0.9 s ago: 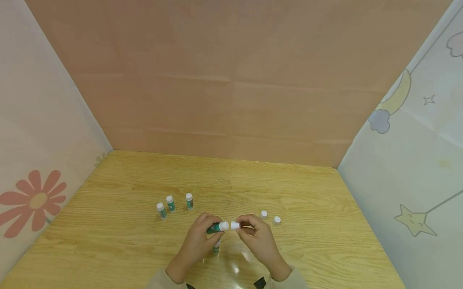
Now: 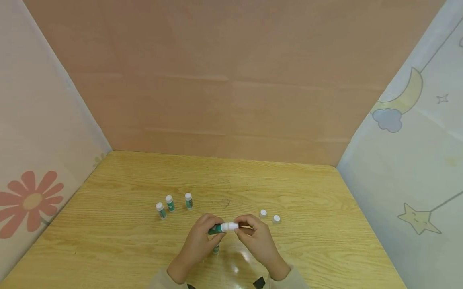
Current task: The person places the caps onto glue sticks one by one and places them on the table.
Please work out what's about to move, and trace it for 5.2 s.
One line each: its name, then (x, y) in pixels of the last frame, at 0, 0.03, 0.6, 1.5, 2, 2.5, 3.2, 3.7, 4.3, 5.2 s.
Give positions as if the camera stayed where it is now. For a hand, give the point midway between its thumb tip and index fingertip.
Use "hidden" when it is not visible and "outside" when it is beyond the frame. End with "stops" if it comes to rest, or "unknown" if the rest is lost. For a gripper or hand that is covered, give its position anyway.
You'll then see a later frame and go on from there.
green glue stick: (218, 229) (218, 229) (219, 230) (220, 231) (221, 232) (221, 235) (221, 241) (218, 245) (214, 252) (212, 264)
white glue stick cap: (233, 226) (233, 226) (232, 228) (231, 229) (230, 231) (230, 232) (230, 237) (224, 240) (215, 250) (213, 261)
left hand: (228, 234) (228, 234) (228, 236) (228, 237) (230, 237) (232, 240) (233, 243) (228, 248) (222, 259) (218, 271)
right hand: (236, 229) (236, 229) (234, 232) (233, 234) (232, 234) (231, 235) (230, 240) (235, 241) (246, 237) (257, 235)

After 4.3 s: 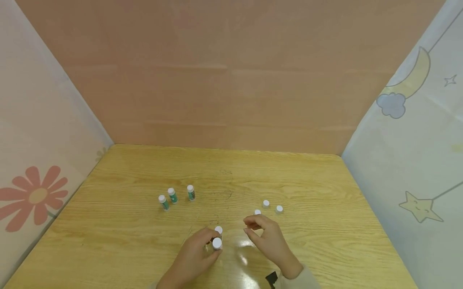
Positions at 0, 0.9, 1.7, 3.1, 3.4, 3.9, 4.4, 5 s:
green glue stick: (216, 245) (214, 256) (212, 258) stops
white glue stick cap: (217, 242) (215, 253) (212, 255) stops
left hand: (224, 251) (221, 262) (220, 262) (200, 240) (196, 234) (183, 226) (173, 218) (164, 212)
right hand: (248, 230) (259, 227) (260, 226) (264, 223) stops

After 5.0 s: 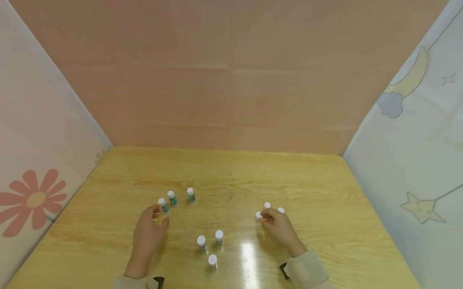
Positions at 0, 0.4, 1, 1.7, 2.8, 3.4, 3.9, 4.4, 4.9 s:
green glue stick: (163, 206) (163, 206) (163, 206) (163, 207) (165, 208) (166, 212) (174, 212) (179, 210) (184, 210)
white glue stick cap: (258, 216) (258, 216) (258, 216) (257, 217) (257, 223) (257, 227) (252, 222) (251, 217) (249, 214)
left hand: (165, 215) (161, 213) (161, 210) (164, 207) (167, 208) (167, 211) (178, 209) (188, 210) (195, 210)
right hand: (265, 222) (265, 222) (266, 223) (262, 220) (257, 228) (257, 231) (255, 224) (255, 219) (254, 218)

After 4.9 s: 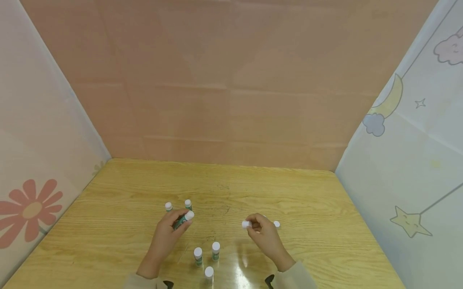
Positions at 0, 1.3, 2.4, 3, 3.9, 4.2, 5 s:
green glue stick: (183, 220) (197, 223) (206, 227) (212, 228) (215, 230) stops
white glue stick cap: (246, 224) (242, 222) (237, 226) (234, 227) (233, 230) stops
left hand: (193, 221) (206, 226) (214, 232) (219, 233) (223, 236) stops
right hand: (250, 228) (245, 225) (239, 228) (237, 230) (237, 232) stops

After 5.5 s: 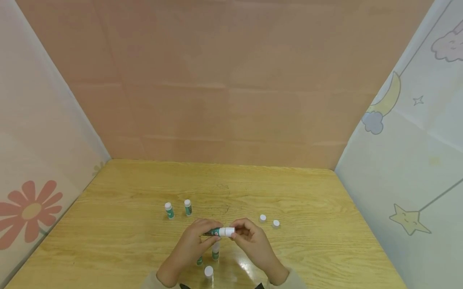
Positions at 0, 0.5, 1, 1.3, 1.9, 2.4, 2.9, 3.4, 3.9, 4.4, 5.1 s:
green glue stick: (216, 232) (217, 233) (218, 235) (219, 238) (216, 236) (200, 227) (197, 228) (197, 234) stops
white glue stick cap: (230, 232) (228, 233) (227, 236) (227, 238) (224, 235) (202, 222) (197, 224) (196, 230) stops
left hand: (224, 238) (226, 240) (226, 243) (226, 245) (224, 242) (206, 231) (203, 232) (201, 238) (200, 241) (198, 240) (187, 231)
right hand: (233, 235) (232, 237) (229, 240) (229, 242) (229, 238) (235, 239) (240, 239) (241, 240) (244, 239) (249, 238) (254, 235)

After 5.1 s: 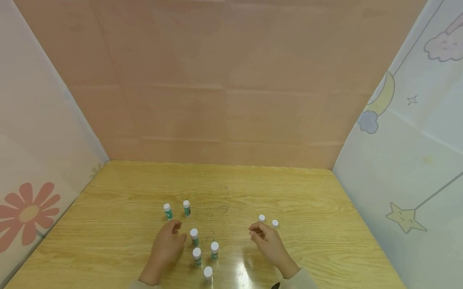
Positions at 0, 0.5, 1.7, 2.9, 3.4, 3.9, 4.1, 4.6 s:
left hand: (186, 232) (180, 228) (172, 223) (167, 216) (167, 214) stops
right hand: (253, 235) (256, 232) (263, 230) (275, 222) (277, 221) (277, 221) (276, 223) (273, 229)

